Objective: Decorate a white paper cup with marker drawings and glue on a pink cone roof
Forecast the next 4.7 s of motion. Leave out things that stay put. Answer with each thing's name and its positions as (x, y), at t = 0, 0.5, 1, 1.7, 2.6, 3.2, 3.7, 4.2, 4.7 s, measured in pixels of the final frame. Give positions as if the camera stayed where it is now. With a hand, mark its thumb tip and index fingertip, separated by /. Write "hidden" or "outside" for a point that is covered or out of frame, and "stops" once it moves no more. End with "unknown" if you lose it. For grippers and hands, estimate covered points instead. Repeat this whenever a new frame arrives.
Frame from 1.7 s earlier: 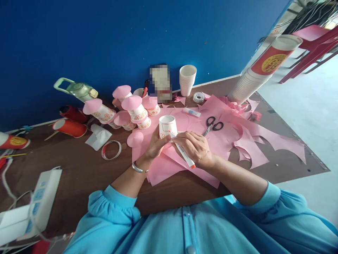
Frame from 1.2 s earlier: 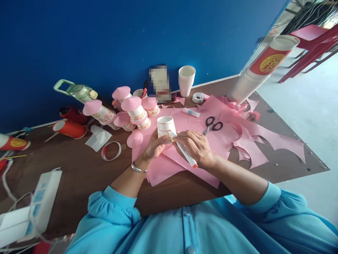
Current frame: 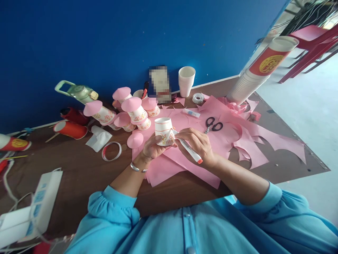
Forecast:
white marker with red end: (189, 149) (192, 145) (190, 146) (189, 148) (188, 149) (181, 154) (181, 153) (183, 149) (186, 147)
left hand: (160, 134)/(171, 131) (161, 133)/(170, 130) (165, 135)/(173, 131) (173, 135)/(173, 133) (174, 138)/(173, 133) (177, 140)/(169, 130) (176, 138)/(169, 129) (173, 136)/(170, 129) (171, 136)/(171, 132)
right hand: (178, 140)/(175, 138) (180, 137)/(177, 135) (179, 139)/(175, 137) (178, 140)/(174, 139) (177, 140)/(173, 141) (174, 146)/(167, 142) (173, 143)/(167, 140) (176, 140)/(170, 138) (178, 139)/(172, 136)

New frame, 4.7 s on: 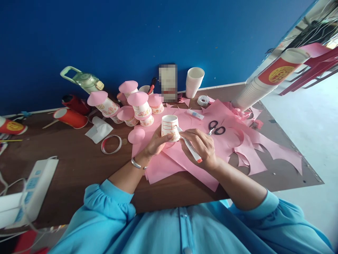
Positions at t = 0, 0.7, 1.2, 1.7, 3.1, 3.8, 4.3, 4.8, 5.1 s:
white marker with red end: (190, 147) (190, 146) (191, 146) (197, 130) (189, 127) (188, 129) (190, 127) (195, 129) (196, 128)
left hand: (175, 134)/(175, 130) (171, 134)/(176, 132) (171, 134)/(176, 132) (172, 133)/(175, 129) (177, 135)/(170, 118) (180, 133)/(167, 118) (182, 139)/(175, 121) (181, 135)/(170, 120) (181, 134)/(170, 120)
right hand: (183, 138)/(178, 134) (183, 138)/(179, 134) (183, 138)/(179, 134) (187, 132)/(185, 124) (176, 133)/(181, 122) (179, 131)/(179, 123) (182, 130)/(181, 121) (188, 126)/(182, 117) (187, 124)/(185, 122)

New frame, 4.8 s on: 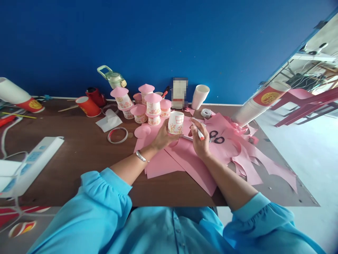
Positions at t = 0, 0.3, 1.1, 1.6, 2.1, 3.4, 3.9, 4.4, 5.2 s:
white marker with red end: (198, 131) (199, 131) (193, 142) (198, 152) (196, 152) (197, 150) (196, 150) stops
left hand: (185, 134)/(176, 121) (185, 134)/(177, 122) (184, 135)/(175, 124) (184, 140)/(177, 127) (184, 140)/(178, 127) (186, 139)/(177, 129) (185, 140)/(177, 129) (186, 140)/(178, 129) (190, 139)/(178, 127)
right hand: (192, 127)/(188, 119) (191, 125)/(190, 125) (184, 138)/(183, 135) (187, 142)/(186, 143) (186, 143)/(184, 143) (186, 142)/(185, 141) stops

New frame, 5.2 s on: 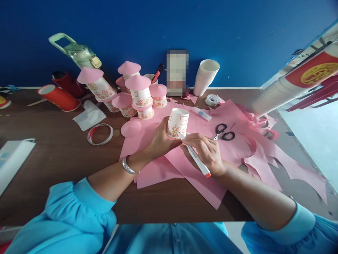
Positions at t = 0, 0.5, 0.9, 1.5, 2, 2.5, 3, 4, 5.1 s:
white paper cup with red drawings: (178, 123) (177, 123) (175, 121) (172, 118) (174, 120) (174, 119) (176, 121) stops
white marker with red end: (196, 157) (196, 158) (196, 156) (202, 145) (200, 156) stops
left hand: (190, 139)/(175, 122) (189, 138)/(174, 123) (186, 136)/(174, 123) (183, 131)/(173, 116) (186, 135)/(174, 118) (181, 133)/(177, 119) (184, 136)/(183, 123) (185, 137)/(185, 122) (185, 138)/(181, 122)
right hand: (183, 144)/(182, 144) (181, 145)/(182, 145) (184, 147)/(180, 144) (187, 143)/(184, 129) (186, 146)/(184, 140) (186, 145)/(185, 139) (185, 147)/(184, 143) (184, 146)/(183, 141) (186, 149)/(186, 139)

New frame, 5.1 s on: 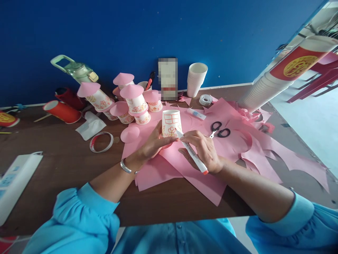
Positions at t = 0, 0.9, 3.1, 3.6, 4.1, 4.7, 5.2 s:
white paper cup with red drawings: (172, 124) (173, 120) hidden (153, 134) (156, 133) (158, 138) (159, 141)
white marker with red end: (193, 153) (199, 129) (185, 128) (187, 129) (193, 142) (183, 170) (183, 172)
left hand: (179, 139)/(175, 124) (175, 133)/(177, 122) unknown
right hand: (180, 149)/(178, 140) (183, 133)/(187, 120) (185, 127)/(178, 126) (186, 128)/(179, 124) (181, 136)/(175, 130) (170, 163)/(170, 165) (171, 164)/(168, 167)

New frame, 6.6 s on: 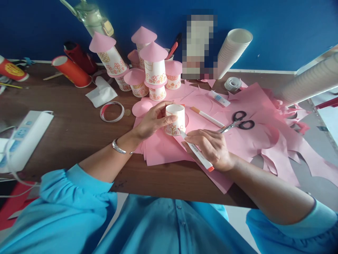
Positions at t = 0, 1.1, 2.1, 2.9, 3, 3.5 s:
white marker with red end: (198, 152) (201, 159) (199, 156) (196, 153) stops
left hand: (178, 119)/(177, 110) (176, 118)/(177, 108) (174, 115)/(172, 101) (179, 119)/(178, 103) stops

